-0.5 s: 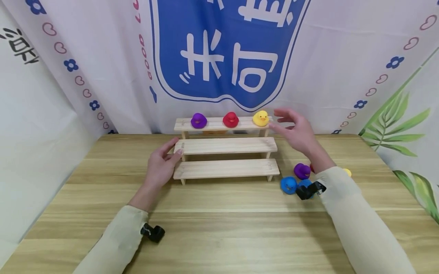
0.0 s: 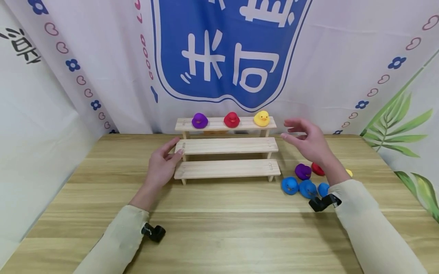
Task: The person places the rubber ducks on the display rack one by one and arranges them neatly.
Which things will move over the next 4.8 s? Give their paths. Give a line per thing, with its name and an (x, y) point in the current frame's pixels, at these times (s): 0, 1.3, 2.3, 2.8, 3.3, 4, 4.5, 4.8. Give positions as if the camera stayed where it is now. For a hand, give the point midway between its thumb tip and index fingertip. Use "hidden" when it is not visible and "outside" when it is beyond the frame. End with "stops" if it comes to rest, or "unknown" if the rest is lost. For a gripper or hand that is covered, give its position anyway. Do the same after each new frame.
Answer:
purple rubber duck: (303, 172) (303, 172) (303, 172) (302, 172) (302, 170) (296, 150) (279, 143) (269, 141)
right hand: (277, 127) (293, 155) (298, 169) (296, 170) (295, 167) (290, 149) (273, 142) (264, 142)

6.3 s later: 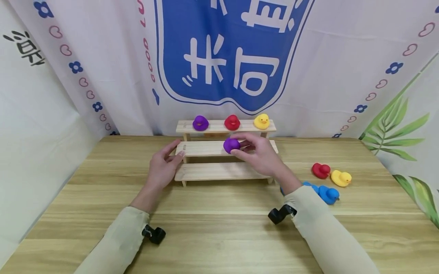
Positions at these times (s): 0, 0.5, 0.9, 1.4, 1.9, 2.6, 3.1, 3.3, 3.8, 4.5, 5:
purple rubber duck: (232, 145) (221, 144) (215, 144) (209, 145) (206, 145) (206, 145) (204, 145) stops
right hand: (225, 145) (215, 144) (208, 143) (201, 145) (197, 144) (197, 143) (195, 142) (194, 143) (202, 142) (235, 144) (262, 140)

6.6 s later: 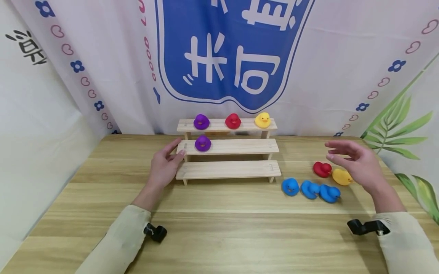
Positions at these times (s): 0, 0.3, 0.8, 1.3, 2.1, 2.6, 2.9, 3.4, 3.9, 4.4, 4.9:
red rubber duck: (322, 170) (322, 170) (322, 170) (322, 170) (321, 170) (320, 170) (323, 167) (322, 161) (316, 159) (309, 156) (297, 152)
right hand: (322, 148) (326, 150) (323, 156) (318, 162) (313, 168) (314, 169) (315, 166) (314, 160) (308, 156) (301, 153) (289, 150)

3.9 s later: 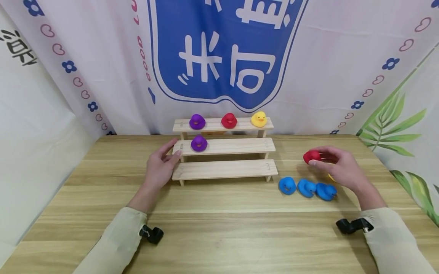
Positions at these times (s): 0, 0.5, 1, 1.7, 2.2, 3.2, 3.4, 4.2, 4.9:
red rubber duck: (312, 158) (305, 155) (293, 151) (279, 145) (264, 144) (237, 144) (235, 143) (231, 143) (231, 143)
right hand: (304, 155) (297, 152) (286, 149) (270, 144) (255, 143) (230, 142) (227, 142) (222, 142) (234, 142)

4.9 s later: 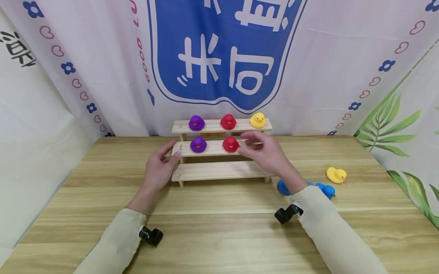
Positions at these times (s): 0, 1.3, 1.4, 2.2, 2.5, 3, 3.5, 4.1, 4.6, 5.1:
yellow rubber duck: (336, 175) (336, 175) (336, 175) (336, 175) (336, 175) (336, 175) (336, 175) (332, 176) (332, 172) (327, 164)
right hand: (233, 143) (283, 140) (287, 141) (312, 148) (320, 151) (331, 160) (329, 168) (324, 172) (324, 171) (320, 164)

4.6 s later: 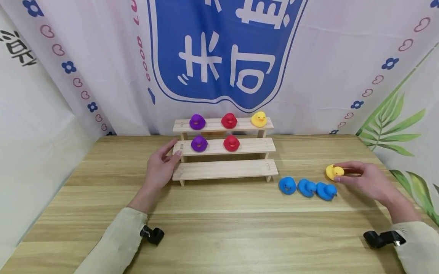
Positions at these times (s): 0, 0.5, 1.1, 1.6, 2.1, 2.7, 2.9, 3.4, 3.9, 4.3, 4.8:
yellow rubber duck: (334, 172) (330, 164) (317, 156) (305, 148) (295, 143) (286, 139) (283, 138) (270, 139) (263, 142) stops
right hand: (326, 171) (321, 163) (311, 153) (299, 146) (289, 142) (281, 136) (277, 136) (264, 138) (256, 140) stops

